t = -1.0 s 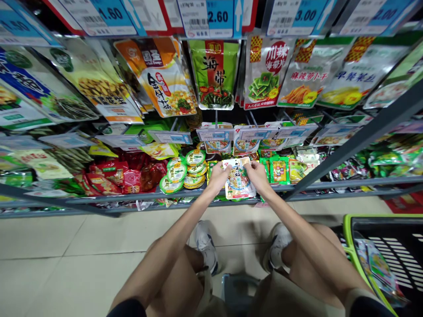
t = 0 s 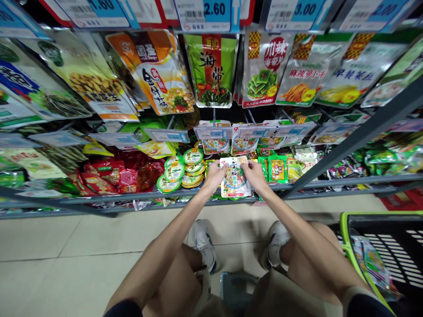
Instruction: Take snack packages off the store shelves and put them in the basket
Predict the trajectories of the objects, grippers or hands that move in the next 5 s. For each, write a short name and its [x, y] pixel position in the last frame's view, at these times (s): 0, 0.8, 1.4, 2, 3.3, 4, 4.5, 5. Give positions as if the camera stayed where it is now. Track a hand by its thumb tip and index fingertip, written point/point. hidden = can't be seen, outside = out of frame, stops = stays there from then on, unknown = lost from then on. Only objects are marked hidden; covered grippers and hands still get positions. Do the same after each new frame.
white snack packet with food picture: [235, 177] [226, 161] [218, 148] [218, 149] [218, 149] [217, 148] [217, 147] [219, 154]
white snack packet with food picture: [215, 141] [215, 141] [215, 129] [215, 129] [215, 129] [214, 130] [214, 130] [217, 135]
left hand: [231, 163]/[228, 164] [218, 147]/[218, 149] [208, 135]/[208, 137] [205, 138]/[207, 142] [209, 136]/[208, 138] [209, 139]/[208, 138] [208, 138]/[206, 138] [221, 163]/[216, 152]
right hand: [242, 163]/[241, 167] [237, 151]/[236, 156] [228, 129]/[227, 141] [225, 136]/[224, 144] [225, 134]/[227, 145] [223, 135]/[222, 137] [223, 139]/[229, 139] [232, 147]/[230, 141]

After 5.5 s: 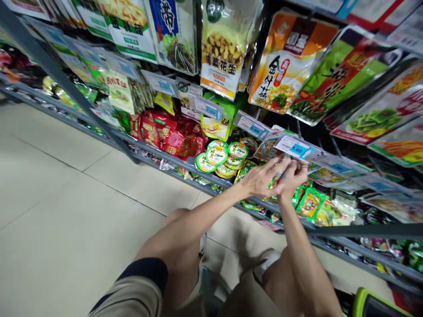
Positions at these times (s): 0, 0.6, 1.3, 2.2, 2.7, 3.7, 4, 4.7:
white snack packet with food picture: [281, 167] [285, 163] [285, 160] [285, 164] [275, 158] [274, 195] [287, 190] [314, 181]
white snack packet with food picture: [272, 145] [282, 156] [282, 156] [282, 158] [274, 153] [275, 197] [299, 196] [319, 215]
left hand: [283, 184]/[287, 160] [296, 179]/[288, 162] [283, 173]/[284, 162] [285, 168]/[280, 159] [276, 148]/[270, 141] [277, 182]/[272, 178] [289, 177]/[285, 176] [314, 174]/[305, 176]

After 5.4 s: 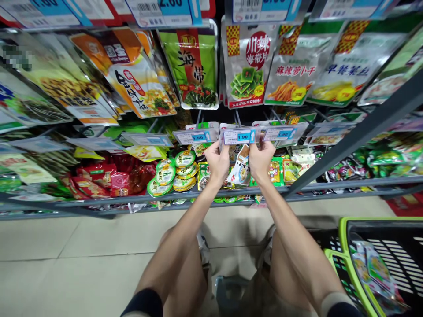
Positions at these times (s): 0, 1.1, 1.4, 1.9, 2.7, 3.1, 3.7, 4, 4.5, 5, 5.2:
white snack packet with food picture: [241, 167] [239, 164] [239, 164] [258, 179] [295, 203] [240, 150] [237, 147] stops
left hand: [231, 138]/[231, 146] [230, 140]/[230, 149] [236, 140]/[233, 138] [239, 141]/[237, 145] [299, 183]/[291, 186] [234, 141]/[232, 149] [231, 137]/[233, 136] stops
right hand: [251, 136]/[251, 137] [251, 137]/[251, 139] [250, 137]/[251, 138] [263, 149]/[260, 154] [313, 199]/[309, 196] [243, 137]/[246, 145] [243, 135]/[243, 137] stops

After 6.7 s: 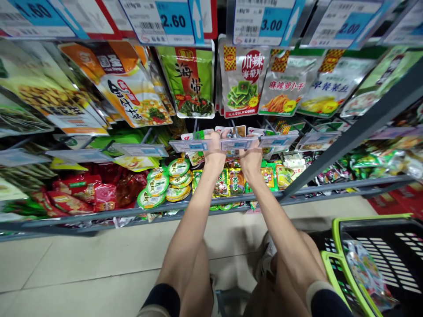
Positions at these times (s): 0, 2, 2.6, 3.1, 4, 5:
white snack packet with blue bowl picture: hidden hidden [367, 257] [336, 213] [232, 159] [235, 153]
right hand: [241, 146]/[245, 137] [388, 271]/[397, 282] [365, 247]/[372, 264] [348, 197]/[344, 201] [240, 150]/[239, 153] [244, 145]/[246, 150]

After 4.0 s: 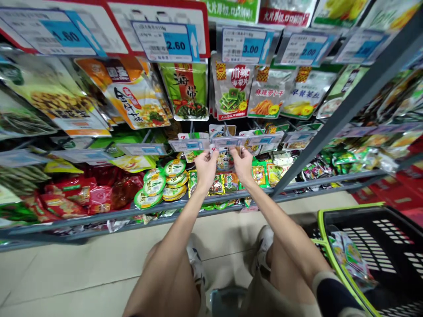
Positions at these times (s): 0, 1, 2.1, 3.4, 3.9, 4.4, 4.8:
left hand: [217, 150]/[218, 151] [219, 143]/[220, 144] [221, 146]/[221, 143] [221, 147]/[215, 157] [222, 145]/[222, 140] [221, 144]/[220, 140] [225, 145]/[223, 143]

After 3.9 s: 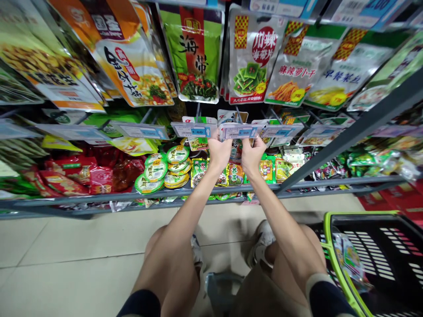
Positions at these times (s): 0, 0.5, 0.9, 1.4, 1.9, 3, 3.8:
white snack packet with blue bowl picture: [236, 145] [236, 145] [237, 145] [237, 145] [239, 146] [234, 144] [230, 135]
left hand: [233, 134]/[233, 128] [231, 133]/[230, 128] [236, 134]/[233, 131] [236, 135]/[234, 131] [237, 134]/[232, 130] [227, 129]/[226, 131] [217, 131]/[218, 137]
right hand: [244, 133]/[243, 139] [244, 134]/[242, 135] [245, 135]/[244, 138] [247, 135]/[248, 145] [242, 133]/[243, 141] [238, 133]/[235, 133] [241, 134]/[236, 136]

